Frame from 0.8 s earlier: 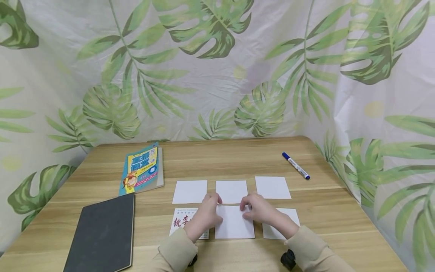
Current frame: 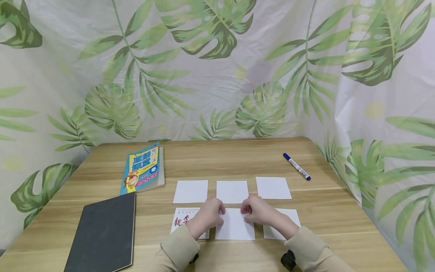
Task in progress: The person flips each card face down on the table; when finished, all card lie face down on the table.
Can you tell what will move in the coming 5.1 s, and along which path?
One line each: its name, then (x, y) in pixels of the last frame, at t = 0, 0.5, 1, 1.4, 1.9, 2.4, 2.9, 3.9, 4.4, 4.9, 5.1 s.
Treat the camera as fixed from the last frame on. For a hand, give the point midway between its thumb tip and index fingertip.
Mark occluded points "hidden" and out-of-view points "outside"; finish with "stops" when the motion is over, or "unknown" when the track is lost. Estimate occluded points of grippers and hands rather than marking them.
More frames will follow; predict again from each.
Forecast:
white card with red calligraphy: (190, 223) (190, 223) (190, 223) (190, 223) (190, 223) (190, 223) (191, 223) (188, 225) (188, 216) (189, 213) (190, 212)
left hand: (214, 217) (217, 202) (194, 190) (178, 191) (173, 196) (175, 206) (179, 214) (180, 215) (179, 210) (180, 202) (178, 195)
right hand: (235, 214) (233, 201) (226, 197) (214, 196) (202, 201) (196, 207) (196, 215) (192, 214) (193, 192) (188, 197) (186, 199)

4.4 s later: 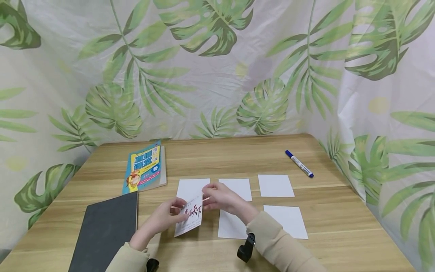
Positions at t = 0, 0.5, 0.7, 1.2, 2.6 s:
left hand: (181, 210) (182, 201) (179, 194) (175, 191) (172, 209)
right hand: (194, 191) (190, 196) (188, 198) (184, 204) (195, 211)

